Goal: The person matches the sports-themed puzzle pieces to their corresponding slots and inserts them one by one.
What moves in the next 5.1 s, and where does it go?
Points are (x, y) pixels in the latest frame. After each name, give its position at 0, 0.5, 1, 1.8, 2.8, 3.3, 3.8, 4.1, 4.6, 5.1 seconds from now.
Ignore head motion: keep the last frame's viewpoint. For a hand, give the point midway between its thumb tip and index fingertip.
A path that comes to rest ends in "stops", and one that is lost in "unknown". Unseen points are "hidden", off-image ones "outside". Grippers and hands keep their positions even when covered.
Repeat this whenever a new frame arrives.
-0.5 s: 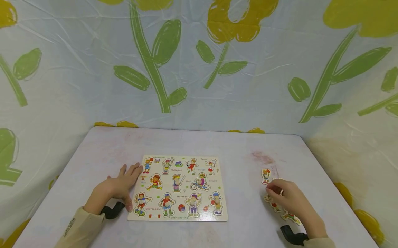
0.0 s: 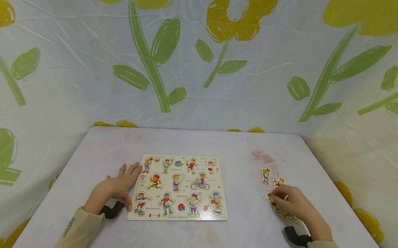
tennis player puzzle piece: (272, 200) (271, 200) (271, 199) (268, 198) (256, 184) (249, 176) (240, 169) (235, 164) (224, 161) (215, 163)
right hand: (277, 198) (278, 200) (277, 201) (275, 199) (264, 186) (258, 178) (248, 170) (242, 166) (230, 161) (222, 164)

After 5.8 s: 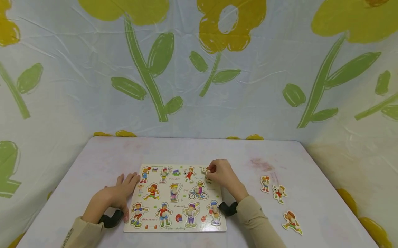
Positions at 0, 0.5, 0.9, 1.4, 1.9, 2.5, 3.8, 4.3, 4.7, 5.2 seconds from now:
right hand: (215, 173) (215, 175) (215, 175) (214, 174) (220, 171) (238, 164) (272, 177) (274, 184) stops

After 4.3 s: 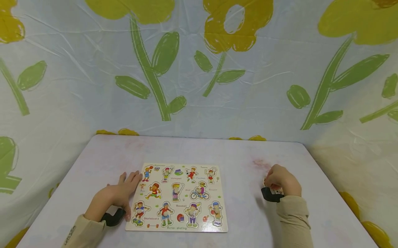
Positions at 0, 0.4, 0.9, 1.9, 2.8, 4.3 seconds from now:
basketball player puzzle piece: (266, 183) (266, 183) (264, 182) (252, 170) (225, 159) (169, 151)
right hand: (276, 185) (277, 186) (275, 184) (257, 171) (232, 159) (175, 151)

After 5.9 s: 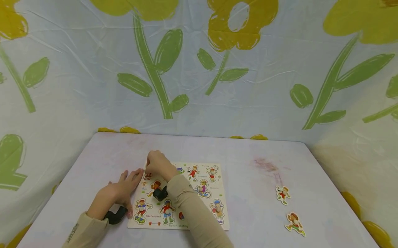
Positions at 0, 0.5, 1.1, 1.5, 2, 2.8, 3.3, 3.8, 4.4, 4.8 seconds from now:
right hand: (154, 170) (153, 170) (154, 169) (155, 169) (156, 171) (175, 165) (189, 162) (211, 162) (246, 164) (270, 174)

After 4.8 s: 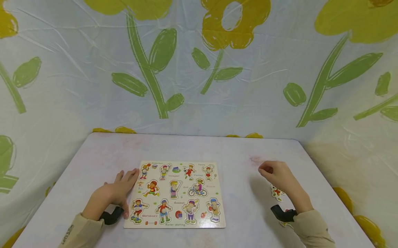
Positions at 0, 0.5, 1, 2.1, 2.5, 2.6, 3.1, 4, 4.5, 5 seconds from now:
soccer player puzzle piece: (277, 193) (277, 193) (276, 191) (274, 190) (268, 186) (267, 184) (258, 179) (237, 168) (222, 165) (206, 163)
right hand: (265, 171) (281, 185) (284, 190) (283, 189) (277, 184) (275, 183) (266, 177) (245, 166) (229, 162) (213, 162)

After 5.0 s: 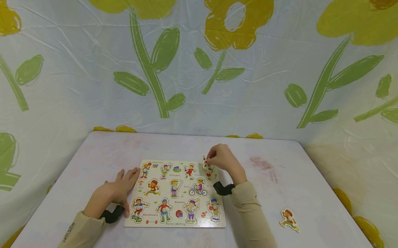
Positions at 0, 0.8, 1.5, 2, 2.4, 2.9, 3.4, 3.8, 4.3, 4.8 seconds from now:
soccer player puzzle piece: (207, 163) (191, 169) stops
right hand: (214, 162) (199, 167) (195, 170) (195, 171) (195, 171) (200, 170) (218, 172) (234, 176) (262, 184) (288, 203)

